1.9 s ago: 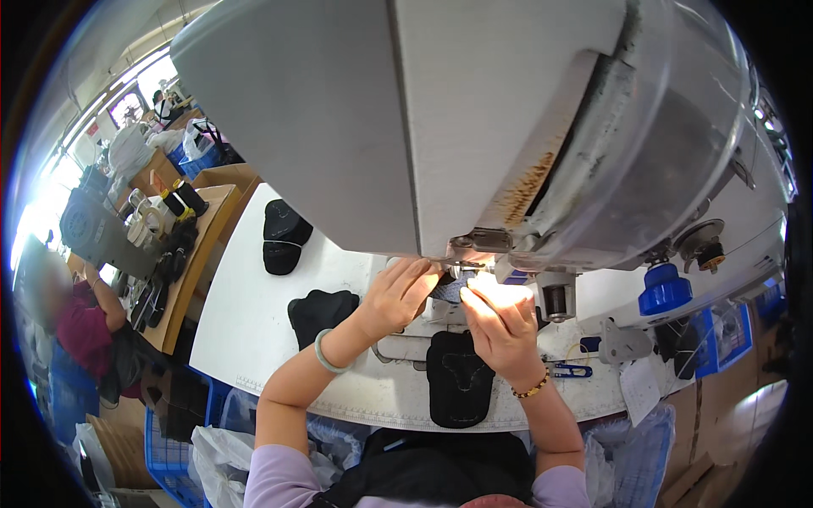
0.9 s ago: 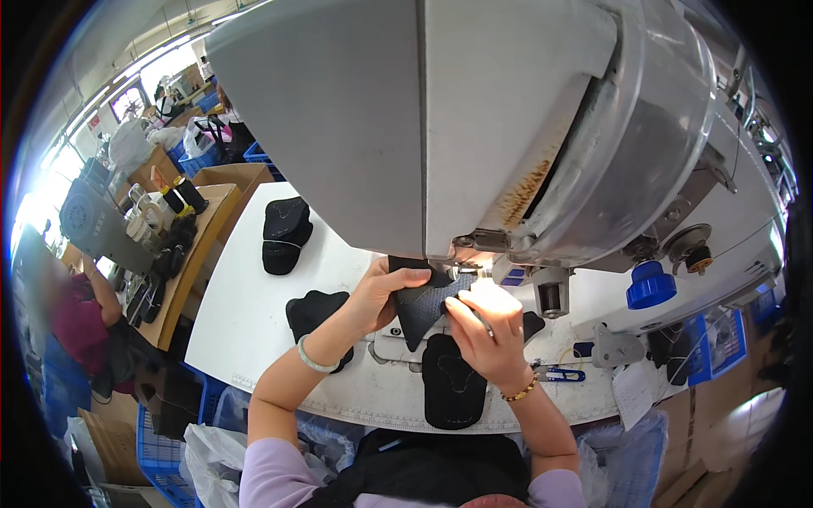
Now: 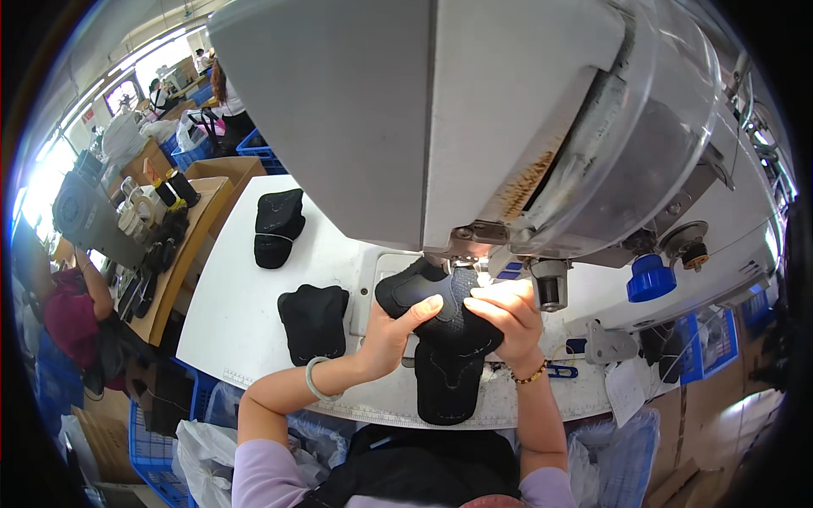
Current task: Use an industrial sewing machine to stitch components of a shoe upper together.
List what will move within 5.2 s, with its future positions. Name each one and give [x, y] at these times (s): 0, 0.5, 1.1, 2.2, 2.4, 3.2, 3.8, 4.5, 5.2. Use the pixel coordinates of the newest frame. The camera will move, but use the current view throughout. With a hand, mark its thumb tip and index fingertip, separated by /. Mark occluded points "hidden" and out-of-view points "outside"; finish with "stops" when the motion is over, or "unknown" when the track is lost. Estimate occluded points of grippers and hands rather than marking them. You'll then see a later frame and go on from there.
black mesh shoe tongue: [442, 309] [453, 305] [438, 298] [313, 323] [315, 320] stops
stack of small black patches: hidden hidden hidden [520, 339] [520, 338] [544, 332] [564, 349] [545, 340] [517, 333]
left hand: [436, 300]/[441, 289] [447, 292]/[448, 278] [425, 269]/[436, 266] [301, 303]/[299, 302] [303, 306]/[300, 306] [305, 300]/[291, 291] [298, 297]/[279, 285] [416, 369]/[417, 356] [439, 364]/[431, 333]
right hand: [474, 317]/[472, 303] [485, 309]/[484, 292] [490, 314]/[474, 302] [507, 322]/[517, 307] [510, 318]/[517, 306] [533, 319]/[541, 305] [551, 344]/[555, 319] [538, 328]/[550, 307] [521, 311]/[529, 300]

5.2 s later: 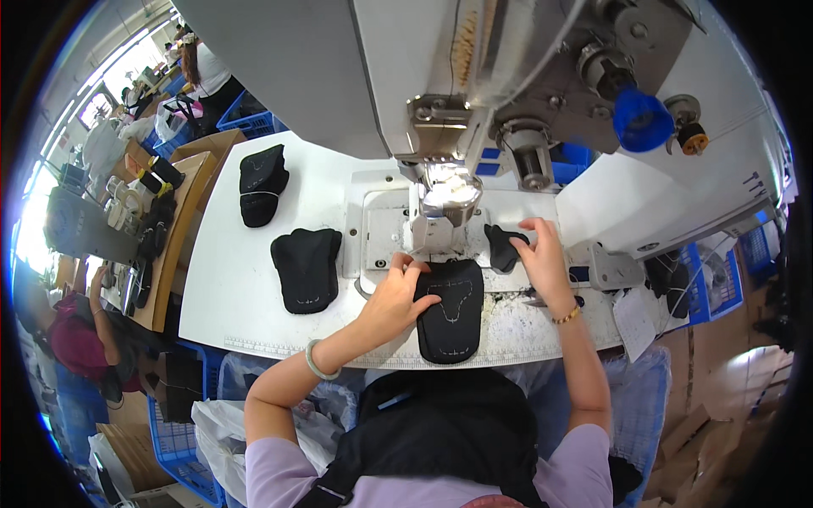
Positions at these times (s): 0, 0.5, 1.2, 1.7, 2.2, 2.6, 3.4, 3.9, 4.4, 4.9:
black mesh shoe tongue: [450, 309] [448, 307] [434, 277] [425, 267] [423, 265] [403, 254] [418, 222] [425, 217] [423, 222] [417, 213]
small black T-shaped patch: hidden [497, 246] [446, 275] [430, 253] [426, 253] [405, 229] [414, 205] [424, 207] hidden hidden
left hand: [435, 301]/[424, 269] [435, 301]/[428, 269] [411, 252]/[418, 249] [430, 257]/[436, 248] [425, 252]/[432, 248] [391, 227]/[402, 223] [404, 188]/[415, 187] [414, 196]/[419, 198] [415, 197]/[421, 191] [409, 189]/[415, 176]
right hand: [515, 240]/[522, 227] [500, 252]/[508, 239] [454, 290]/[463, 274] [450, 253]/[465, 241] [474, 260]/[478, 248] [440, 270]/[416, 250] [441, 244]/[430, 205] [465, 244]/[443, 219] [445, 252]/[434, 224] [459, 245]/[433, 217]

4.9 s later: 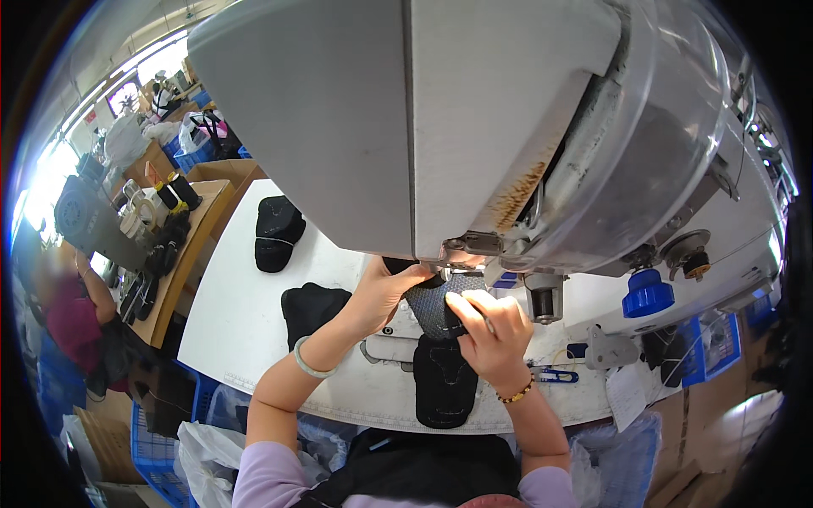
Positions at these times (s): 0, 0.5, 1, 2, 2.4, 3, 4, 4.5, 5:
black mesh shoe tongue: [436, 296] [431, 292] [439, 290] [433, 292] [438, 296] [435, 296] [451, 302] [440, 295] [440, 287]
small black T-shaped patch: hidden hidden hidden [429, 274] [429, 298] [431, 295] [457, 295] hidden hidden
small metal thread snips: hidden hidden hidden [522, 310] [482, 322] [485, 331] hidden hidden hidden
left hand: [429, 267]/[437, 255] [427, 270]/[437, 266] [434, 275]/[440, 271] [423, 277]/[430, 266] [432, 288]/[435, 284] [388, 295]/[389, 285] [427, 318]/[448, 298] [411, 292]/[438, 278] [417, 280]/[429, 272]
right hand: [469, 325]/[450, 299] [486, 319]/[468, 297] [510, 302]/[494, 281] [508, 288]/[515, 283] [466, 319]/[475, 316] [469, 319]/[467, 310] [477, 321]/[474, 316] [457, 316]/[452, 305] [458, 305]/[459, 290]

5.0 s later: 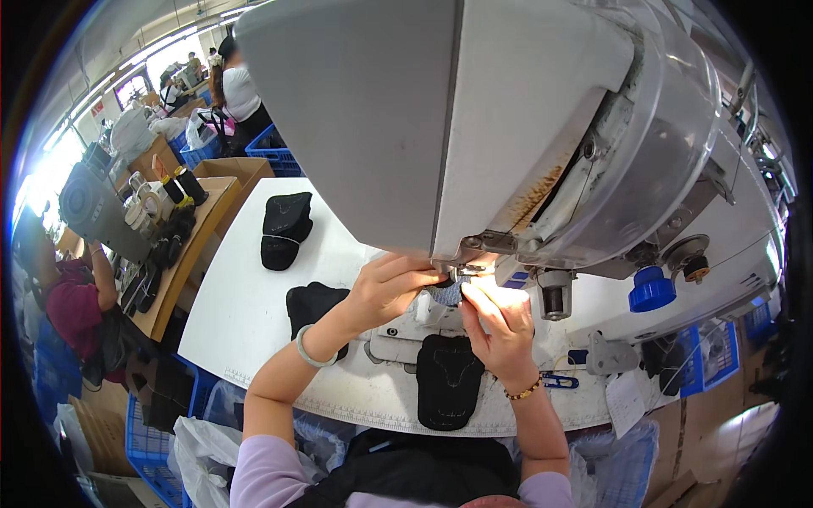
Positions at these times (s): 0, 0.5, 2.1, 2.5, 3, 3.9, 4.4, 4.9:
black mesh shoe tongue: [447, 290] [455, 292] [458, 305] [456, 301] [446, 288] [422, 292] [423, 297] [434, 306]
small black T-shaped patch: hidden hidden [459, 308] [456, 295] hidden hidden hidden [430, 298]
left hand: [424, 281]/[436, 274] [423, 297]/[440, 286] [427, 322]/[447, 294] [425, 304]/[443, 282] [413, 286]/[432, 265] [434, 268]/[443, 257] [434, 272]/[445, 273] [430, 279]/[437, 280]
right hand: [464, 308]/[465, 292] [451, 315]/[452, 303] [476, 331]/[471, 329] [471, 322]/[467, 315] [463, 311]/[462, 297] [465, 311]/[465, 296] [443, 317]/[436, 299] [460, 323]/[448, 314]

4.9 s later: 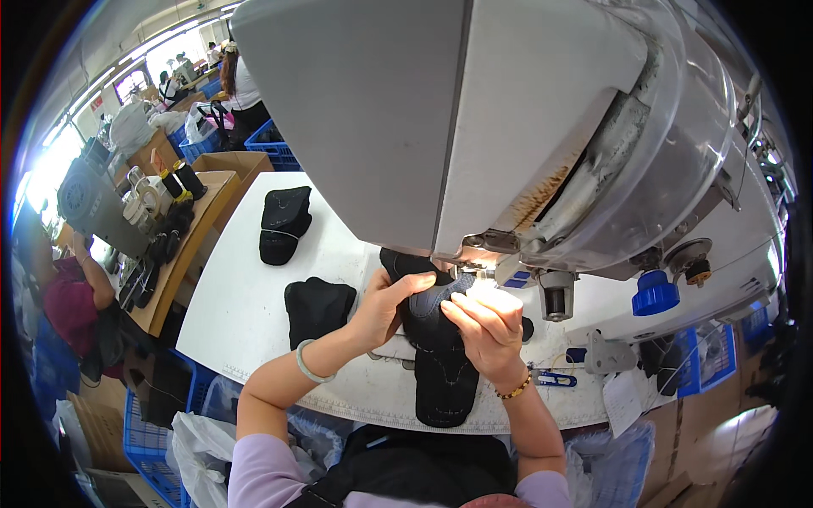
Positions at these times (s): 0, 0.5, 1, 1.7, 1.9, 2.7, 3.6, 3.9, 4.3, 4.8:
black mesh shoe tongue: [432, 302] [436, 302] [456, 309] [443, 299] [447, 300] [318, 304] [318, 313] stops
black mesh shoe tongue: [446, 385] [446, 385] [446, 385] [446, 385] [446, 385] [446, 385] [456, 375] [456, 356] [449, 344] [443, 343]
small black T-shaped patch: [428, 295] [432, 293] [446, 299] [443, 277] [444, 277] [318, 290] [318, 302] stops
small black T-shaped patch: hidden hidden hidden hidden hidden [509, 322] [464, 366] [463, 343] [451, 320] [448, 320]
left hand: [428, 275]/[435, 276] [431, 286]/[438, 272] [462, 302]/[459, 289] [435, 275]/[442, 274] [432, 273]/[441, 273] [310, 283]/[300, 273] [439, 370]/[441, 352] [447, 346]/[448, 321] [447, 327]/[452, 323] [445, 326]/[451, 320]
right hand: [458, 319]/[446, 310] [469, 322]/[460, 309] [483, 316]/[485, 293] [483, 318]/[471, 302] [500, 313]/[496, 299] [512, 332]/[523, 320] [463, 372]/[469, 366] [466, 356]/[475, 346] [465, 330]/[487, 324] [463, 327]/[486, 318]

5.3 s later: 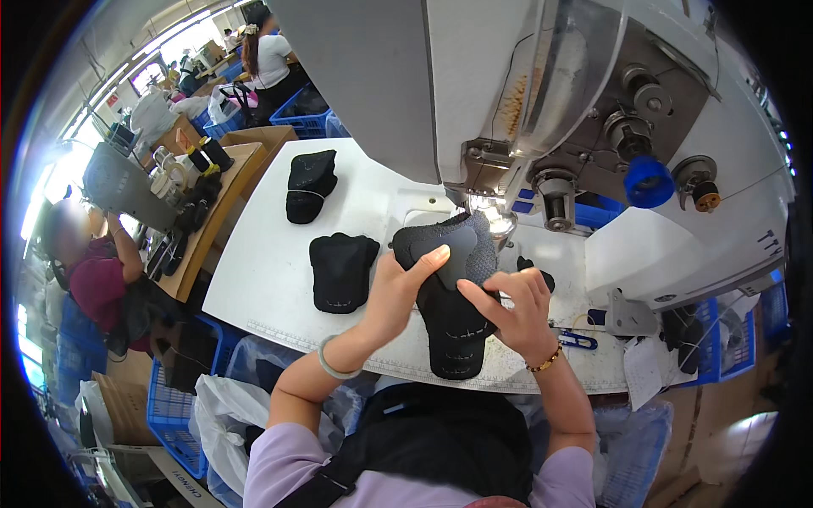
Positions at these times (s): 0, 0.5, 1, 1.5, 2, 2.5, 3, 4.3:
black mesh shoe tongue: [448, 273] [458, 243] [457, 240] [455, 239] [460, 235] [456, 231] [461, 231] [453, 232]
small black T-shaped patch: [451, 250] [456, 224] [457, 229] hidden hidden hidden [442, 234] [453, 245]
left hand: [442, 250]/[453, 251] [448, 209]/[458, 214] [451, 215]/[458, 217] [455, 214]/[461, 211] [451, 213]/[459, 204] [448, 213]/[459, 217] [449, 220]/[457, 217] [452, 230]/[456, 236]
right hand: [480, 301]/[464, 289] [474, 266]/[475, 238] [485, 276]/[470, 242] [490, 270]/[473, 241] [500, 272]/[480, 248] [512, 264]/[499, 247] [527, 242]/[529, 245] [499, 261]/[513, 248]

